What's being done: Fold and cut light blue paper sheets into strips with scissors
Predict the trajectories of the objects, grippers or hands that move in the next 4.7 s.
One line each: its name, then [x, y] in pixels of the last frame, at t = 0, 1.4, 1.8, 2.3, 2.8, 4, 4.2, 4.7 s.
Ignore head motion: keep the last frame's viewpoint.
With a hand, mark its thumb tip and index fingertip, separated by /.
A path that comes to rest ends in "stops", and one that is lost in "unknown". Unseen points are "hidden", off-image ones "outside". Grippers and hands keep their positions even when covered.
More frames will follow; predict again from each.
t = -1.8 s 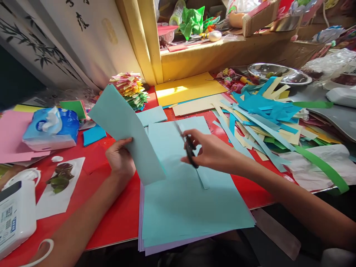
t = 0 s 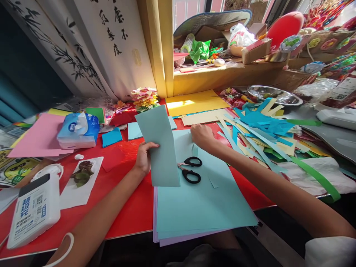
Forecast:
black-handled scissors: [188, 168] [188, 168] [203, 156] hidden hidden hidden hidden hidden
large folded light blue paper sheet: [160, 145] [158, 146] [164, 154] [173, 153] [176, 159] [189, 166] [190, 165] [190, 174]
thin light blue paper strips: [195, 149] [269, 127] stops
left hand: [159, 144]/[159, 141] [155, 143]/[153, 144] [162, 147]/[157, 151] [171, 149]/[167, 157] [170, 143]/[165, 143] [167, 143]/[167, 140] [165, 141]/[163, 133] [129, 132]/[127, 123]
right hand: [198, 136]/[194, 134] [201, 148]/[198, 133] [208, 159]/[202, 151] [209, 149]/[204, 142] [189, 146]/[189, 150] [190, 144]/[191, 150] [191, 141]/[191, 151] [189, 158]/[183, 148]

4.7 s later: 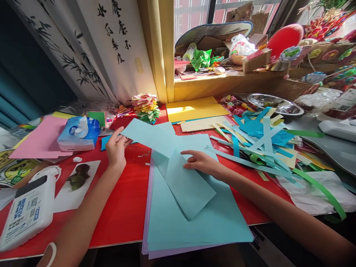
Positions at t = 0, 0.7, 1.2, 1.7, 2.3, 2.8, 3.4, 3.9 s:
cut light blue paper rectangle: [151, 137] [157, 142] [158, 143] [158, 132] [156, 129] [153, 130] [151, 131] [152, 124]
stack of light blue paper rectangles: [162, 128] [162, 128] [162, 128] [162, 128] [162, 128] [149, 136] [149, 134] [152, 127]
left hand: [127, 137]/[125, 128] [145, 146]/[156, 138] [148, 150]/[157, 141] [142, 136]/[152, 128] [164, 134]/[160, 139] [130, 136]/[126, 141] [138, 134]/[128, 136] [132, 130]/[130, 129]
right hand: [184, 166]/[180, 155] [186, 168]/[179, 157] [190, 161]/[180, 149] [191, 164]/[179, 154] [190, 162]/[181, 154] [170, 127]/[173, 127] [168, 135]/[172, 128] [171, 119]/[171, 115]

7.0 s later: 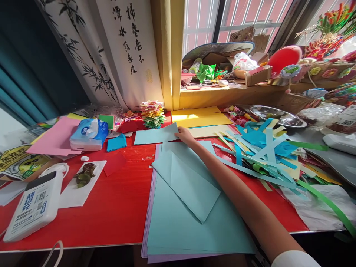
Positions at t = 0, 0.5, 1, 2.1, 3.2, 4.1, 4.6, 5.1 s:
large folded light blue paper sheet: [186, 182] [186, 182] [186, 182] [191, 189] [196, 199] [182, 214] [184, 220] [184, 222]
right hand: [176, 134]/[175, 133] [173, 132]/[174, 124] [182, 157]/[180, 155] [190, 156]/[186, 149] [199, 147]/[196, 150] [186, 173]/[185, 175] [187, 175]/[183, 179] [187, 176]/[182, 180]

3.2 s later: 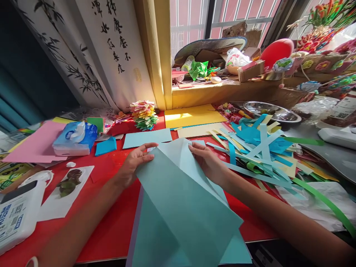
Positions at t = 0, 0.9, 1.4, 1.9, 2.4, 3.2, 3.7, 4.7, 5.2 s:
large folded light blue paper sheet: [186, 204] [173, 222] [175, 229] [175, 232] [179, 231] [180, 230] [178, 226] [185, 205] [190, 206]
left hand: [155, 154]/[156, 144] [171, 177]/[171, 176] [172, 177]/[174, 181] [171, 178]/[173, 183] [172, 179]/[172, 184] [173, 177]/[174, 179] [170, 172]/[171, 175] [159, 159]/[160, 160] [158, 163]/[156, 165]
right hand: [187, 148]/[185, 151] [176, 176]/[175, 178] [177, 178]/[173, 182] [176, 179]/[172, 184] [175, 180]/[170, 185] [177, 176]/[172, 182] [178, 170]/[175, 175] [176, 169]/[175, 153] [177, 168]/[172, 157]

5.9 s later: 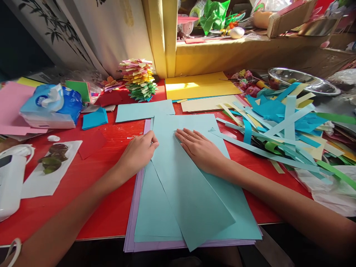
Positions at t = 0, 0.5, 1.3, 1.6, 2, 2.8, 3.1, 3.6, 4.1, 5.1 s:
large folded light blue paper sheet: [192, 185] [192, 186] [189, 177] [186, 176] [186, 177] [185, 171] [182, 167] [186, 167] [184, 156] [186, 154]
left hand: [157, 143]/[155, 147] [157, 144]/[155, 149] [154, 132]/[153, 134] [155, 138]/[154, 131] [156, 141]/[157, 133] [152, 135]/[153, 121] [155, 139]/[149, 120] [155, 144]/[153, 126] [154, 135]/[149, 119] [159, 145]/[159, 131]

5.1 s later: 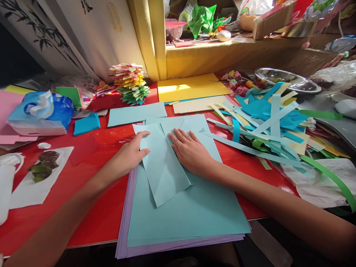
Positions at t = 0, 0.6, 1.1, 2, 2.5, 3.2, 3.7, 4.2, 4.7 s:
large folded light blue paper sheet: [177, 156] [177, 151] [176, 153] [173, 147] [173, 148] [173, 147] [174, 147] [177, 143] [167, 129]
creased light blue paper rectangle: [160, 163] [156, 154] [158, 159] [153, 151] [153, 151] [149, 151] [149, 151] [142, 153] [196, 132]
left hand: [150, 148]/[150, 134] [146, 140]/[146, 134] [151, 151]/[148, 154] [151, 154]/[147, 155] [149, 151]/[145, 153] [150, 166]/[149, 170] [150, 167]/[148, 171] [137, 167]/[136, 170] [181, 154]/[182, 158]

